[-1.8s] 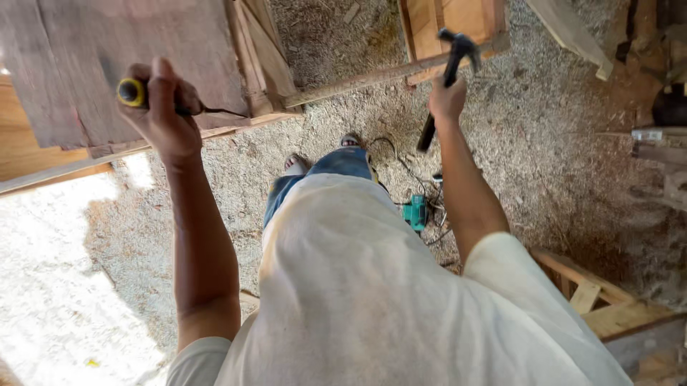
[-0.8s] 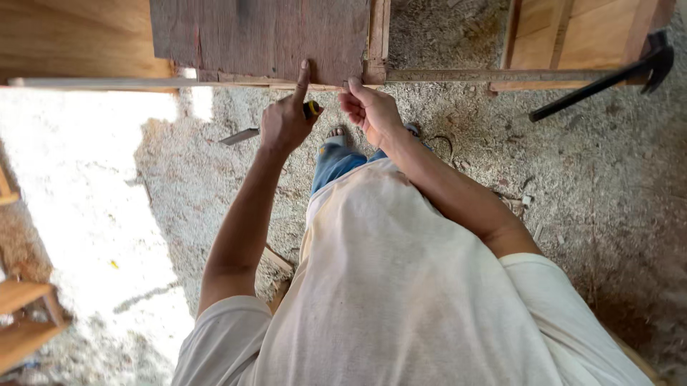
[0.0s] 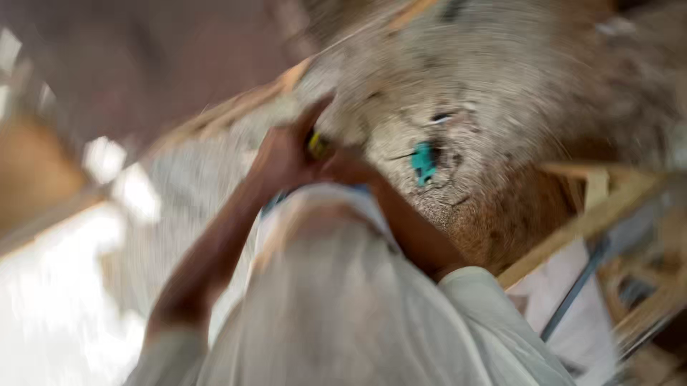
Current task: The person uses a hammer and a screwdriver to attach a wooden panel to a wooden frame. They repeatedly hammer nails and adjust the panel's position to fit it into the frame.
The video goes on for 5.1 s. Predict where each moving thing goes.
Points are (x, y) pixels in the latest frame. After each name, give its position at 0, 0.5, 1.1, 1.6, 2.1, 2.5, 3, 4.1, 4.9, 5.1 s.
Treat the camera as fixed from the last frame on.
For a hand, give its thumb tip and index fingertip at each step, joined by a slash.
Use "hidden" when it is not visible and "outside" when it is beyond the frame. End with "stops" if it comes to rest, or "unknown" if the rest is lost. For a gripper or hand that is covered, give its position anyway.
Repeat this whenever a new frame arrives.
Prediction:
chisel with black and yellow handle: (318, 144) (509, 252) (500, 385) hidden hidden hidden (470, 360) (470, 360) hidden hidden
reddish-brown plywood panel with notched corners: (150, 59) (241, 11) (172, 15) (90, 19) (94, 21) (220, 64) (283, 84) (375, 178) (322, 190) (286, 181)
left hand: (325, 154)/(322, 102) (327, 122)/(340, 67) (377, 81)/(387, 53) outside (2, 193)/outside (72, 113)/(69, 123) (146, 78)/(143, 80) (242, 108)/(242, 115) (284, 247)/(289, 240) (275, 265)/(276, 257)
right hand: (304, 172)/(302, 136) (462, 238)/(465, 238) (457, 339)/(467, 344) (509, 263)/(519, 267) (460, 183)/(459, 170) (404, 191)/(392, 181) (404, 161)/(408, 153) (432, 183)/(422, 186) (375, 194)/(365, 195) (350, 183)/(344, 181)

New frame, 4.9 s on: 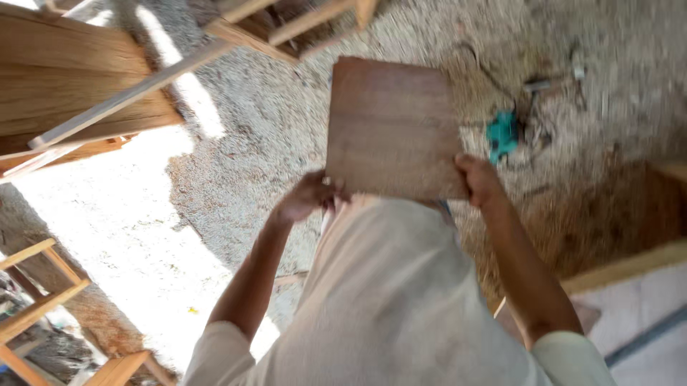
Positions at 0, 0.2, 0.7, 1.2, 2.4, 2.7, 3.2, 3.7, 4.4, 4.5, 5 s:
reddish-brown plywood panel with notched corners: (393, 129) (355, 111) (329, 86) (336, 75) outside outside outside outside outside outside outside
left hand: (340, 182)/(346, 177) (327, 200)/(329, 194) (333, 189)/(332, 188) (353, 175)/(347, 176) (279, 37)/(286, 37) (283, 25)/(287, 31) (284, 26)/(287, 46) (275, 2)/(278, 2) (271, 7)/(282, 12) (271, 8)/(281, 14) (271, 14)/(282, 19)
right hand: (455, 145)/(441, 147) (428, 125)/(420, 125) (393, 99)/(384, 99) (391, 57)/(389, 69) outside outside outside outside outside outside outside

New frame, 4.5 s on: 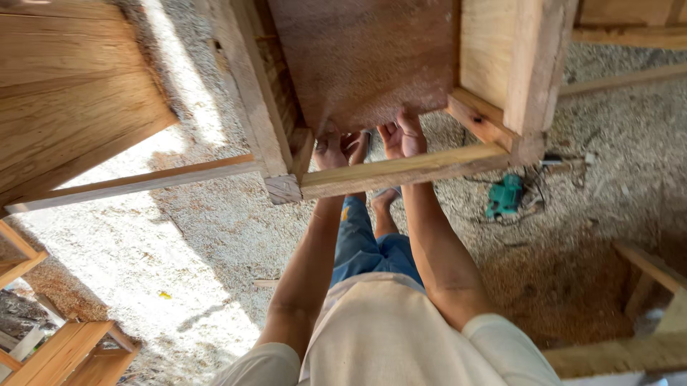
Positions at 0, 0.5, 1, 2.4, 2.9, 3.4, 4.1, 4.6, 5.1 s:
reddish-brown plywood panel with notched corners: (370, 56) (370, 68) (375, 67) (381, 63) (366, 73) (405, 189) (447, 291) (392, 223) (380, 169)
left hand: (331, 115)/(340, 117) (329, 116)/(336, 113) (355, 283)/(363, 267) unknown
right hand: (399, 90)/(402, 87) (398, 92)/(400, 90) (399, 94)/(402, 93) (415, 144)/(409, 160) (428, 131)/(424, 132) (456, 239)/(452, 223) (500, 293)/(493, 285) (411, 300)/(394, 287) (389, 209)/(391, 217)

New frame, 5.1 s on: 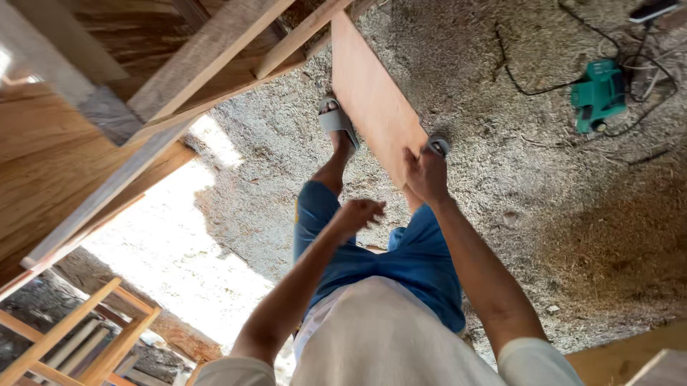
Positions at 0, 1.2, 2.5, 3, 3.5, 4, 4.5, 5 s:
reddish-brown plywood panel with notched corners: (374, 102) (323, 18) (323, 17) (320, 11) stops
left hand: (378, 202)/(385, 210) (317, 51)/(308, 15) (317, 31)/(307, 1) (316, 33)/(308, 4) (350, 91)/(346, 88) (310, 47)/(302, 28) (311, 41)/(299, 18) (311, 41)/(297, 17)
right hand: (403, 148)/(413, 158) (329, 20)/(334, 31) unknown

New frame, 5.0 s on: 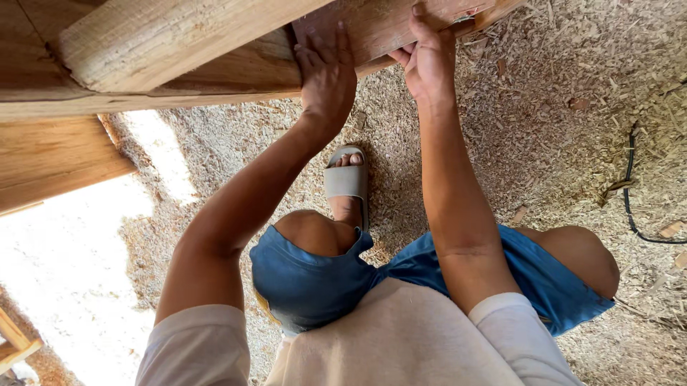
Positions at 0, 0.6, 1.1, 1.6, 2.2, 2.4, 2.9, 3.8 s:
reddish-brown plywood panel with notched corners: (376, 21) (381, 15) (395, 9) (324, 140) (489, 91) (451, 65) (389, 52) (358, 12)
left hand: (345, 66)/(336, 22) (362, 43)/(362, 2) (369, 88)/(358, 28) (218, 241)/(205, 193) (437, 108)/(448, 79) (440, 111)/(416, 79) outside (352, 49)/outside
right hand: outside outside (416, 46)/(427, 50) (421, 87)/(444, 32) (572, 172)/(575, 165) (506, 167)/(512, 157) (472, 81)/(455, 79) outside

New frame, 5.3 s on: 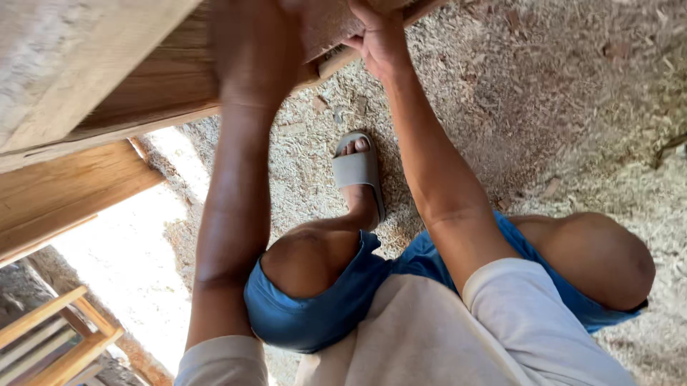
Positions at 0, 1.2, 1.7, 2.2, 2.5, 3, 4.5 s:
reddish-brown plywood panel with notched corners: (327, 21) outside outside outside outside outside hidden
left hand: (299, 16)/outside (333, 31)/outside (325, 22)/outside (325, 58)/(330, 24) (329, 34)/outside (335, 15)/outside unknown

